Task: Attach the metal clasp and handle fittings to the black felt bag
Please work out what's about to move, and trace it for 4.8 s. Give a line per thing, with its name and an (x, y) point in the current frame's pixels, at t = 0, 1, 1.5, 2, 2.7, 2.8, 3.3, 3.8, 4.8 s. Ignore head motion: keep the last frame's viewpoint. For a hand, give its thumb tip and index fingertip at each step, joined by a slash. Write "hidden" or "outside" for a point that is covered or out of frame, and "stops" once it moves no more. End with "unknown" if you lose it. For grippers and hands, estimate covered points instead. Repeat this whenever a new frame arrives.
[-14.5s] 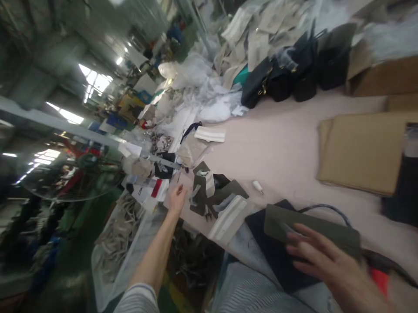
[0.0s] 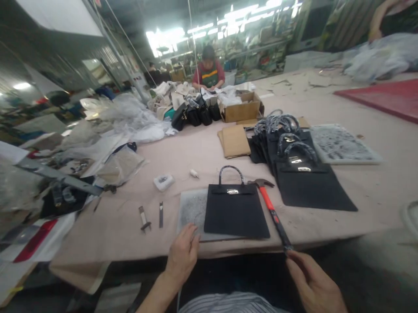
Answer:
metal pronged punch tool: (144, 218) (133, 206) (135, 199) (157, 192) (183, 192) (184, 192) (185, 189) (191, 181) (197, 177)
left hand: (195, 235)/(199, 228) (146, 211)/(144, 212) (151, 201)/(150, 207) (165, 198)/(169, 194) (196, 199)/(196, 197) (196, 199)/(197, 198) (198, 199)/(197, 198) (203, 192)/(201, 190) (206, 188)/(205, 188)

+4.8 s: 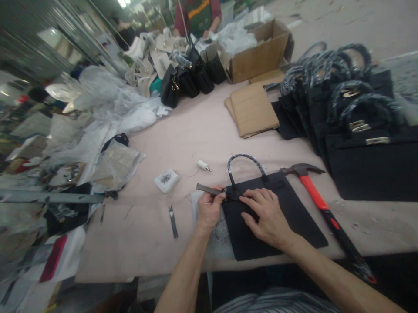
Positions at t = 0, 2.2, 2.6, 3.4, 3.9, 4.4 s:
claw hammer with red and black handle: (325, 211) (334, 217) (340, 219) (305, 222) (325, 196) (342, 205)
metal pronged punch tool: (211, 190) (222, 193) (224, 193) (228, 188) (230, 187) (226, 193)
left hand: (224, 193)/(222, 191) (230, 198)/(230, 194) (231, 198)/(232, 194) stops
right hand: (245, 210)/(240, 200) (327, 224)/(333, 225) (332, 210)/(338, 222) (321, 244)/(324, 241) (312, 214)/(321, 215) (295, 197)/(300, 191)

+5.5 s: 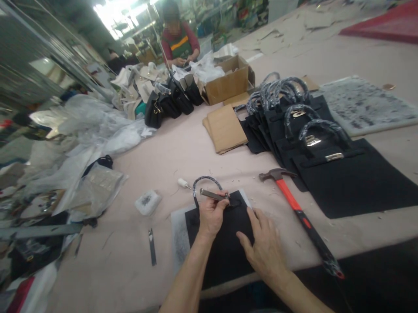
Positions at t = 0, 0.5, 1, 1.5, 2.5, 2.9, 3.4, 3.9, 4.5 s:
claw hammer with red and black handle: (298, 212) (298, 212) (298, 212) (300, 213) (307, 230) (296, 203) (284, 206) stops
metal pronged punch tool: (214, 196) (219, 195) (223, 198) (227, 200) (235, 199) (236, 200) (174, 191) (154, 216) (154, 216)
left hand: (226, 198)/(225, 194) (229, 200)/(230, 197) (232, 201)/(233, 198) (233, 203)/(234, 199) (235, 204)/(238, 203) (236, 204)/(238, 203) (184, 191)/(189, 191) (183, 222)/(182, 216) (180, 234)/(193, 234)
right hand: (242, 228)/(248, 209) (243, 227)/(249, 208) (247, 232)/(249, 211) (299, 220)/(302, 215) (310, 249)/(327, 257) (296, 200)/(296, 210) (240, 218)/(235, 203) (233, 207)/(225, 203) (245, 212)/(237, 219)

